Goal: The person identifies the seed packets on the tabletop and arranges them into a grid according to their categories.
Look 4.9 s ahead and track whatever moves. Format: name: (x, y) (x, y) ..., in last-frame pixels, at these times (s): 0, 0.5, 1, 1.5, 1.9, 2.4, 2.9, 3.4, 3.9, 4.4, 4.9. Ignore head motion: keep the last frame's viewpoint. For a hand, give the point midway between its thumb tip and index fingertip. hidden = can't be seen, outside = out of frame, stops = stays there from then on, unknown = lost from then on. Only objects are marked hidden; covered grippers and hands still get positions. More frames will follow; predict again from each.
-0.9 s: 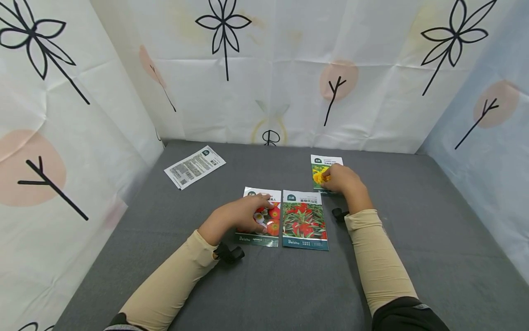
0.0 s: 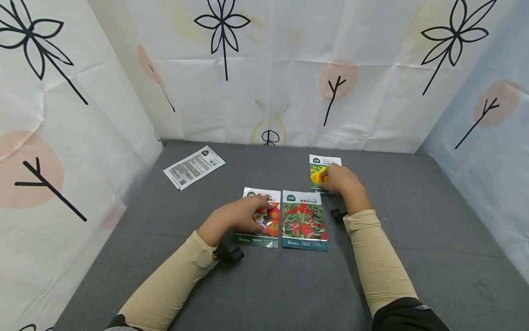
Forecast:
yellow flower seed packet: (326, 174) (323, 173) (321, 173) (320, 173) (320, 173) (318, 173) (313, 172) (310, 171) stops
right hand: (319, 180) (317, 179) (316, 178) (316, 178) (318, 180) (316, 182) (313, 182) (309, 181) stops

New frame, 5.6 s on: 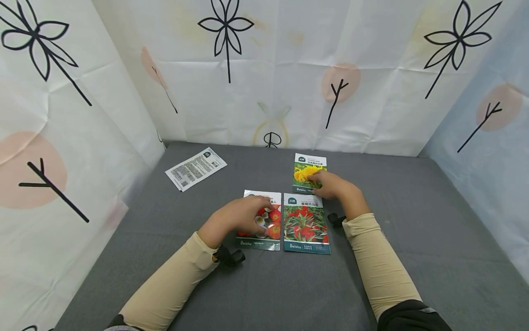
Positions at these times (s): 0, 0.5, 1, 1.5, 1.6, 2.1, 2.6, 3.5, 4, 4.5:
left hand: (270, 223) (267, 210) (247, 187) (204, 162) (198, 159) (186, 160) (189, 170) (195, 181) stops

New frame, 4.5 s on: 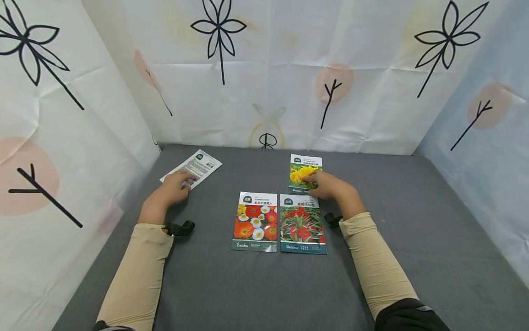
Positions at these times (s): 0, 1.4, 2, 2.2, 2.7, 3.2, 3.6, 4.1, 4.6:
left hand: (189, 182) (194, 186) (198, 187) (198, 187) (199, 187) (200, 187) stops

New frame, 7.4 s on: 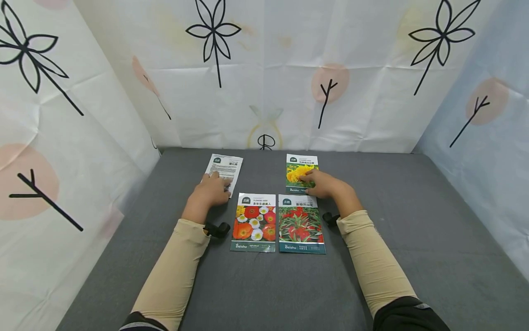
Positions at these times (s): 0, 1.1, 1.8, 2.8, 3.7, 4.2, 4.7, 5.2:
white seed packet with printed text: (222, 176) (231, 174) (233, 172) (238, 169) (244, 168) (249, 168) (252, 169) (255, 170)
left hand: (228, 186) (238, 184) (241, 184) (246, 179) (252, 178) (257, 179) (262, 180) (265, 180)

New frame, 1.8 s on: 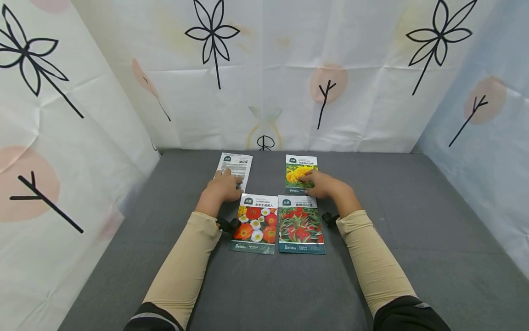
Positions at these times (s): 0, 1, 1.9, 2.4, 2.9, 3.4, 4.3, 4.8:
white seed packet with printed text: (232, 173) (238, 170) (244, 169) (248, 169) (251, 170) (254, 171) (259, 173) (259, 173)
left hand: (241, 184) (246, 180) (252, 179) (257, 179) (261, 180) (265, 181) (271, 183) (271, 183)

